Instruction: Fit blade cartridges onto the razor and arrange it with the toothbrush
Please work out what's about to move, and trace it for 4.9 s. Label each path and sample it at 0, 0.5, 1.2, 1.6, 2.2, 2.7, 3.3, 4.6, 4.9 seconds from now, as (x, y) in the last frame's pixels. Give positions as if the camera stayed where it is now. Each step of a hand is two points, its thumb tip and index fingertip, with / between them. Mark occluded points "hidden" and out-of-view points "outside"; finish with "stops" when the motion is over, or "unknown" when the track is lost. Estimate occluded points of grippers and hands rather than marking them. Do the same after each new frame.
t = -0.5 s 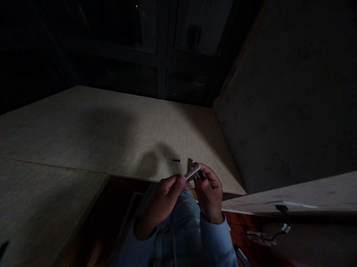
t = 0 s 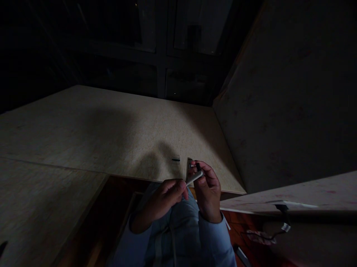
white toothbrush: (189, 182) (185, 173) (184, 175) (184, 175) (182, 174) (188, 180) (182, 171) (168, 171) (166, 170)
dark blade cartridge: (199, 169) (200, 173) (201, 171) (199, 171) (196, 170) (198, 169) (197, 170) (182, 175) (181, 178)
left hand: (185, 180)/(185, 198) (183, 173)/(184, 188) (182, 174)/(184, 189) (182, 174)/(184, 189) (181, 171)/(183, 189) (186, 179)/(185, 198) (179, 171)/(182, 186) (178, 169)/(175, 182) (175, 168)/(171, 183)
right hand: (200, 177)/(198, 164) (204, 180)/(197, 166) (205, 178)/(198, 166) (202, 178)/(198, 165) (198, 178)/(195, 164) (201, 175)/(196, 163) (201, 177)/(194, 164) (188, 180)/(188, 174) (186, 184)/(187, 181)

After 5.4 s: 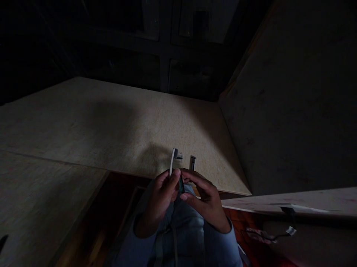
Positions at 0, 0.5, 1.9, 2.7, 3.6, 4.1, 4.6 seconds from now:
white toothbrush: (171, 171) (182, 171) (188, 180) (188, 181) (172, 174) (179, 183) (183, 186)
dark blade cartridge: (182, 184) (191, 175) (202, 174) (200, 175) (185, 175) hidden hidden
left hand: (180, 170)/(179, 182) (186, 172)/(185, 188) (186, 178)/(183, 200) (184, 181)/(178, 201) (187, 175)/(183, 182) (187, 179)/(190, 180) (186, 181)/(188, 181)
right hand: (181, 196)/(182, 173) (188, 186)/(193, 168) (198, 182)/(203, 166) (195, 184)/(201, 168) (186, 186)/(188, 167) (190, 179)/(186, 173) (192, 178)/(187, 173)

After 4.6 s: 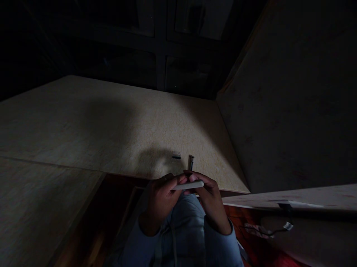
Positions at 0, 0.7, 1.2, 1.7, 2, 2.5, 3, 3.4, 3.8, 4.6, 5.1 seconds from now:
white toothbrush: (181, 187) (177, 177) (174, 162) (179, 162) (184, 165) (193, 164) (214, 167) (224, 157) (220, 154) (218, 160) (218, 160)
dark blade cartridge: hidden hidden (200, 165) (202, 164) (205, 167) (206, 168) (208, 170) (209, 171) (208, 171) (209, 172) hidden
left hand: (184, 182)/(186, 182) (185, 177)/(187, 172) (176, 165)/(177, 166) (181, 164)/(181, 169) (187, 167)/(186, 172) (193, 166)/(192, 166) (215, 159)/(213, 153) (224, 150)/(223, 148) (219, 147)/(219, 148) (220, 157)/(219, 156) (217, 150)/(214, 149)
right hand: (189, 179)/(184, 173) (191, 179)/(191, 168) (198, 172)/(201, 162) (200, 170)/(203, 162) (203, 171)/(206, 166) (204, 173)/(205, 166) (209, 175)/(208, 166) (208, 174)/(207, 167) (205, 176)/(205, 168) (206, 177)/(207, 168) (226, 174)/(225, 169)

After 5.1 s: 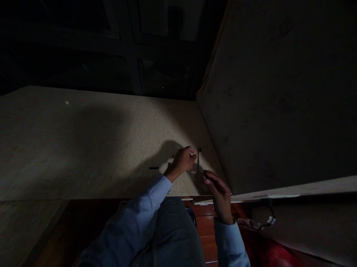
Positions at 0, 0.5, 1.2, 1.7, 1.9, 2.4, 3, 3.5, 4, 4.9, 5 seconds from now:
dark blade cartridge: (154, 168) (154, 168) (154, 168) (154, 168) (154, 168) (154, 168) (155, 169) (165, 164) (182, 170) (179, 178) (174, 179)
silver and black razor handle: (170, 179) (170, 179) (170, 179) (170, 179) (170, 179) (170, 179) (170, 179) (170, 179) (170, 179) (160, 179) (159, 181)
left hand: (196, 156)/(195, 154) (159, 165)/(158, 165) (139, 175)/(142, 174) (137, 174)/(140, 174) (144, 171)/(143, 165) (155, 173)/(155, 161) (154, 176)/(153, 161) (153, 172)/(151, 161) (149, 169)/(150, 161) (167, 176)/(165, 174) (168, 176)/(166, 176)
right hand: (205, 181)/(205, 175) (216, 178)/(211, 171) (223, 182)/(217, 170) (218, 179)/(215, 169) (217, 179)/(216, 169) (187, 183)/(183, 177) (156, 173)/(154, 174) (165, 165)/(164, 164) (183, 173)/(183, 168) (182, 181)/(181, 176) (178, 182)/(176, 177)

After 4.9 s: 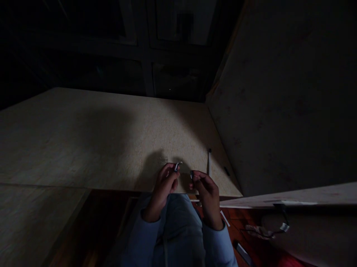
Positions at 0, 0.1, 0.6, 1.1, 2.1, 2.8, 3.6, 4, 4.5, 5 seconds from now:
dark blade cartridge: (192, 175) (188, 175) (177, 182) (169, 183) (166, 184) (166, 189) (164, 193) (164, 190) (167, 188) (172, 187)
silver and black razor handle: (174, 174) (174, 176) (165, 182) (161, 186) (148, 196) (149, 195) (154, 198) (156, 196) (159, 194) (161, 192)
left hand: (181, 172)/(178, 171) (183, 171)/(179, 172) (174, 176)/(174, 181) (167, 175)/(172, 182) (148, 186)/(155, 199) (149, 195)/(153, 208) (154, 200)/(155, 213) (153, 197)/(159, 197) (158, 195)/(162, 194) (165, 191)/(164, 201)
right hand: (194, 177)/(193, 174) (192, 178)/(189, 174) (179, 186)/(178, 174) (168, 191)/(167, 174) (167, 200)/(169, 173) (167, 209)/(168, 177) (166, 215)/(165, 182) (166, 212)/(166, 180) (168, 208)/(168, 179) (170, 204)/(172, 179)

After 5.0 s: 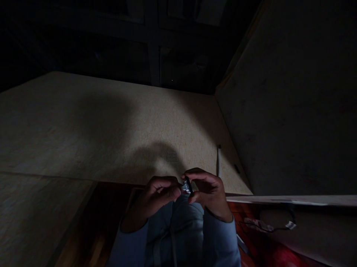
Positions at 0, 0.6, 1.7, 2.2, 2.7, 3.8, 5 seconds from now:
dark blade cartridge: (189, 186) (192, 185) (197, 185) (208, 181) (228, 187) (209, 151) (210, 150)
silver and black razor handle: (176, 191) (179, 190) (183, 189) (195, 185) (217, 191) (205, 160) (212, 164)
left hand: (182, 191)/(178, 199) (187, 188)/(177, 201) (186, 185)/(180, 197) (201, 179)/(192, 194) (225, 188)/(213, 198) (212, 157)/(211, 159) (218, 155)/(210, 157)
right hand: (186, 204)/(188, 177) (188, 200)/(191, 178) (196, 199)/(196, 176) (206, 192)/(206, 174) (225, 196)/(224, 180) (218, 172)/(215, 168) (224, 174)/(221, 166)

